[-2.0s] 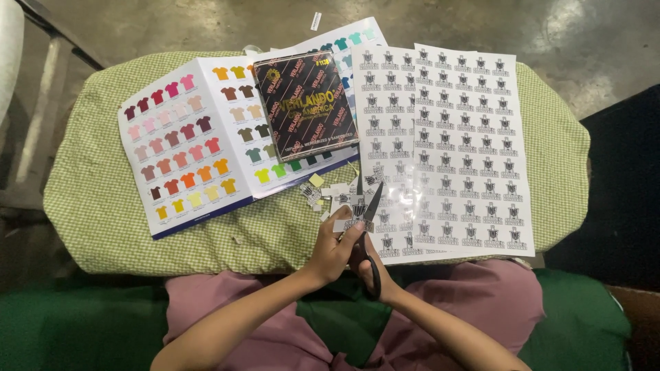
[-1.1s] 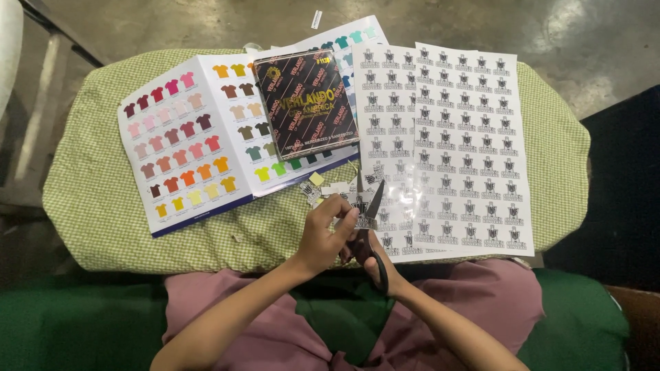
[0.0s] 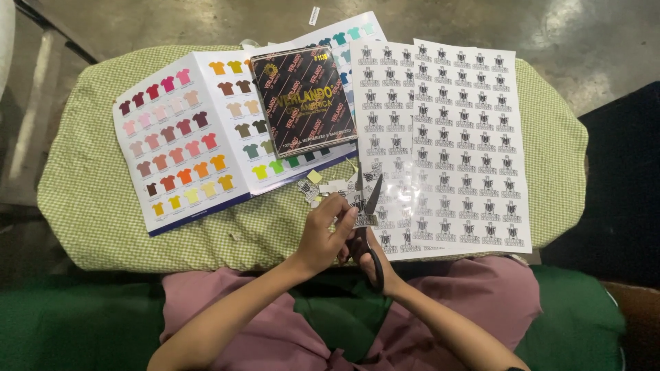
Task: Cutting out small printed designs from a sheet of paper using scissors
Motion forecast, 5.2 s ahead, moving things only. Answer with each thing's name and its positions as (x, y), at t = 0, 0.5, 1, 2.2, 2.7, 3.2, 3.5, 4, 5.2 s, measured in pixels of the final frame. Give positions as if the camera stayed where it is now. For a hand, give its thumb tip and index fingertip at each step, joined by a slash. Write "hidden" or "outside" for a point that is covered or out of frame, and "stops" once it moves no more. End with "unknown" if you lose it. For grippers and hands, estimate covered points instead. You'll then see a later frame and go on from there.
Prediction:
black-handled scissors: (362, 225) (363, 224) (362, 223) (414, 206) (395, 207) (397, 216) (409, 207) (400, 197) (361, 221)
small printed logo paper cutout: (356, 215) (353, 215) (352, 215) (369, 215) (359, 228) (365, 219) (357, 221) (350, 212) (341, 199)
left hand: (355, 209)/(348, 222) (367, 219)/(356, 220) (358, 212)/(343, 231) (360, 213)/(351, 222) (358, 216)/(363, 222) (363, 220)/(364, 222) (360, 223)/(354, 228) (361, 229)/(357, 206) (352, 205)/(347, 210)
right hand: (364, 259)/(341, 234) (364, 255)/(344, 221) (360, 253)/(340, 259) (384, 229)/(392, 208) (365, 230)/(378, 214) (360, 231)/(376, 221) (368, 228)/(385, 211) (368, 216)/(383, 204) (361, 256)/(346, 237)

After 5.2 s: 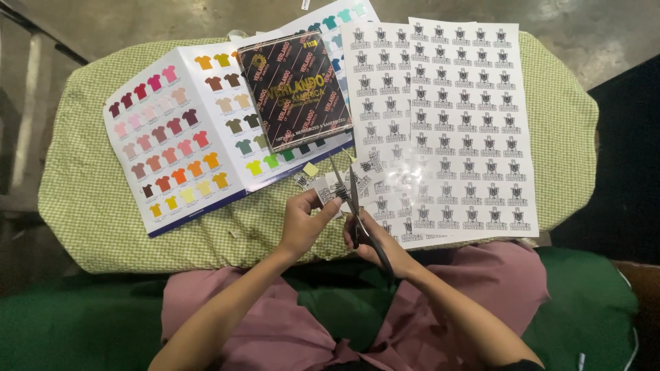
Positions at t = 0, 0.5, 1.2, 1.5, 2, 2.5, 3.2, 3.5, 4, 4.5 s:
right hand: (356, 251)/(342, 231) (355, 253)/(342, 231) (358, 251)/(340, 228) (361, 255)/(341, 232) (365, 253)/(343, 233) (364, 250)/(342, 232) (362, 249)/(341, 233) (363, 248)/(341, 233) (361, 251)/(346, 233) (383, 251)/(343, 221)

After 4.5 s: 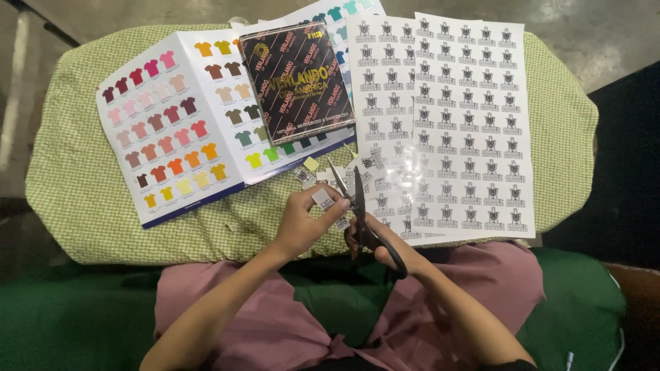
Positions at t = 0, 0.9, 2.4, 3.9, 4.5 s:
small printed logo paper cutout: (331, 200) (331, 201) (350, 211) stops
right hand: (387, 249)/(345, 218) (379, 251)/(346, 232) (378, 247)/(343, 237) (362, 249)/(339, 235) (367, 252)/(337, 236)

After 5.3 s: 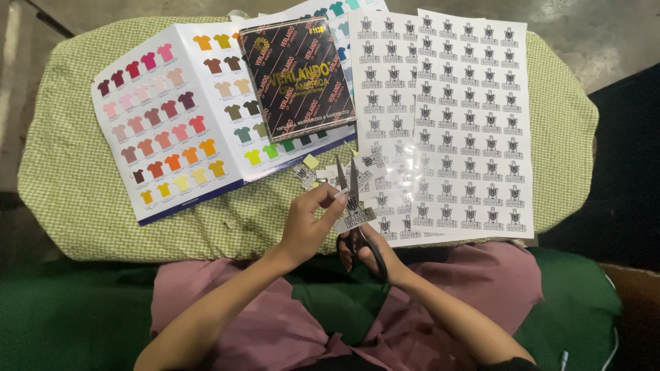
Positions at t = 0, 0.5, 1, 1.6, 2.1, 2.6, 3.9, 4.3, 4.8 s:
black-handled scissors: (355, 217) (356, 217) (355, 215) (393, 195) (362, 212) (360, 215) (361, 219) (362, 219) (369, 219)
small printed logo paper cutout: (354, 208) (352, 207) (342, 204) (349, 215) (328, 197) (334, 203) (340, 210) (340, 216) (344, 220)
left hand: (346, 195)/(344, 209) (345, 194)/(343, 207) (336, 184)/(337, 201) (365, 224)/(361, 206) (339, 193)/(338, 212) (352, 200)/(348, 220) (353, 207)/(352, 220) (355, 209)/(348, 224) (357, 213)/(351, 230)
right hand: (361, 253)/(335, 233) (359, 252)/(338, 235) (358, 251)/(342, 233) (364, 216)/(380, 197) (357, 244)/(343, 220) (352, 250)/(341, 223) (359, 250)/(349, 199) (360, 248)/(355, 199) (380, 246)/(359, 197)

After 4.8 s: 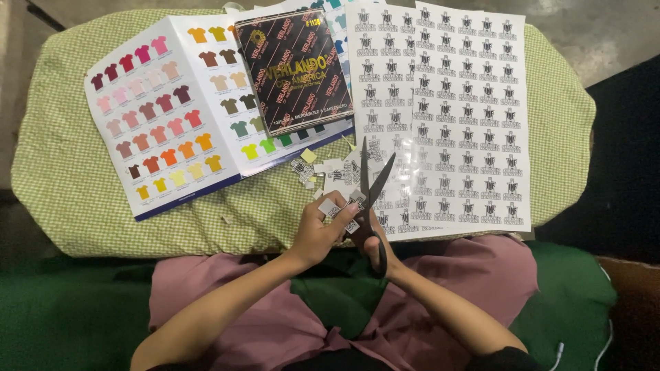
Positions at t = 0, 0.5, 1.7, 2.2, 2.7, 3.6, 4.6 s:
black-handled scissors: (366, 211) (353, 210) (356, 211) (357, 213) (357, 214) (355, 215) (352, 216)
small printed logo paper cutout: (341, 211) (327, 201) (332, 205) (336, 207) (333, 203) (329, 189) (327, 185)
left hand: (355, 205)/(348, 222) (339, 189)/(337, 212) (346, 195)/(345, 212) (350, 201)/(342, 221) (347, 199)/(342, 215) (343, 190)/(337, 210) (339, 187)/(331, 200)
right hand: (378, 238)/(357, 189) (350, 250)/(334, 226) (356, 245)/(336, 209) (358, 246)/(337, 206) (359, 250)/(338, 208) (358, 252)/(337, 229) (356, 252)/(337, 231)

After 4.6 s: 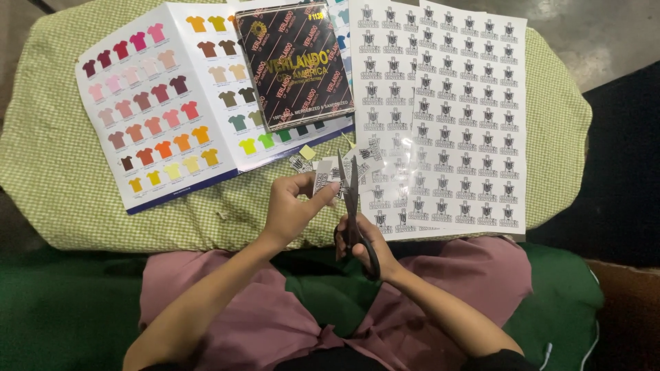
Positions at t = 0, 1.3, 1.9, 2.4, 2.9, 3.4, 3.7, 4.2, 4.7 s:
black-handled scissors: (352, 214) (358, 213) (358, 212) (356, 212) (369, 207) (399, 180) (375, 186) (354, 194) (354, 196)
small printed logo paper cutout: (329, 183) (337, 191) (336, 190) (335, 184) (332, 180) (360, 190) (332, 159) stops
left hand: (341, 185)/(332, 198) (354, 199)/(345, 204) (352, 196)/(345, 203) (348, 192)/(340, 202) (348, 186)/(338, 200) (365, 197)/(350, 202) (334, 161)/(334, 174) (347, 169)/(343, 176) (344, 170)/(341, 178)
right hand: (356, 251)/(336, 230) (367, 250)/(340, 227) (366, 248)/(342, 227) (362, 246)/(340, 228) (368, 238)/(353, 207) (360, 198)/(378, 183) (370, 209)/(352, 191) (341, 223)/(334, 206) (344, 226)/(336, 210)

